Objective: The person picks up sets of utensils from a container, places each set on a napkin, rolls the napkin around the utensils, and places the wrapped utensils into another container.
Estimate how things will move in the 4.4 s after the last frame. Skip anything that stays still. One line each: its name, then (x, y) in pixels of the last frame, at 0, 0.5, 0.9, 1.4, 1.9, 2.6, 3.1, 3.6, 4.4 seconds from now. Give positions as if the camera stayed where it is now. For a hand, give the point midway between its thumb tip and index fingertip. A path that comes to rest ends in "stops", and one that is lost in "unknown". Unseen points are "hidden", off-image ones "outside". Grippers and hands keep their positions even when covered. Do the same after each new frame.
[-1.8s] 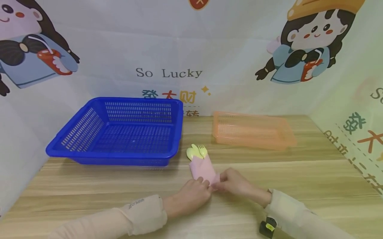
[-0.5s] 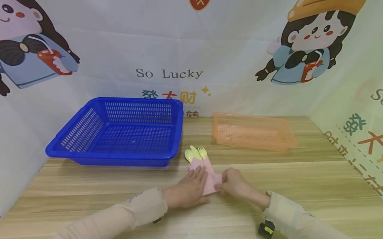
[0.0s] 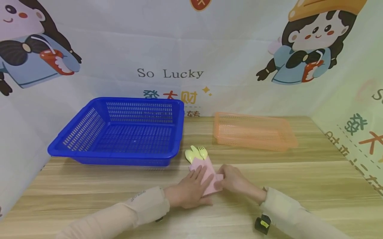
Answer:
yellow utensils wrapped in pink napkin: (204, 170) (204, 170) (203, 171) (203, 172) (204, 171) (213, 147) (214, 125) (205, 133) (195, 126)
left hand: (207, 183) (198, 174) (193, 179) (193, 179) (193, 180) (201, 160) (203, 138) (206, 143) (199, 133)
right hand: (210, 177) (206, 173) (205, 176) (201, 174) (203, 175) (210, 157) (208, 139) (202, 144) (202, 146)

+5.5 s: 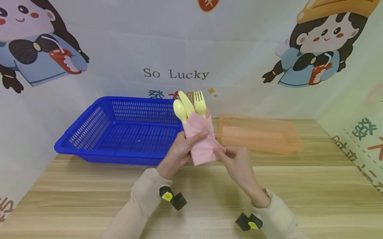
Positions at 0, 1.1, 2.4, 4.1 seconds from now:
right hand: (209, 150) (210, 149) (204, 154) (200, 147)

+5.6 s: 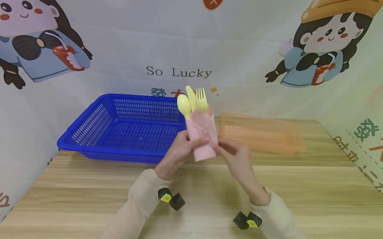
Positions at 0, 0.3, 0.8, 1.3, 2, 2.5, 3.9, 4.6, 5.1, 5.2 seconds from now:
yellow utensils wrapped in pink napkin: (200, 125) (203, 127) (217, 121) (217, 122) (212, 123) (209, 125) (198, 121) (202, 124) (205, 126) (206, 126)
left hand: (202, 135) (203, 139) (202, 148) (203, 151) (206, 141) (205, 141) (198, 137) (200, 141) (202, 143) (202, 144)

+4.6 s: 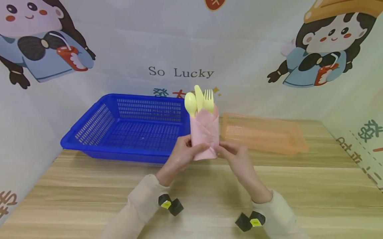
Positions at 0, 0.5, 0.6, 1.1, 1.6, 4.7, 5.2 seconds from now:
yellow utensils wrapped in pink napkin: (203, 124) (207, 126) (208, 126) (207, 127) (206, 133) hidden (147, 144)
right hand: (209, 143) (207, 146) (208, 146) (210, 147) (208, 148) (177, 137) (177, 137)

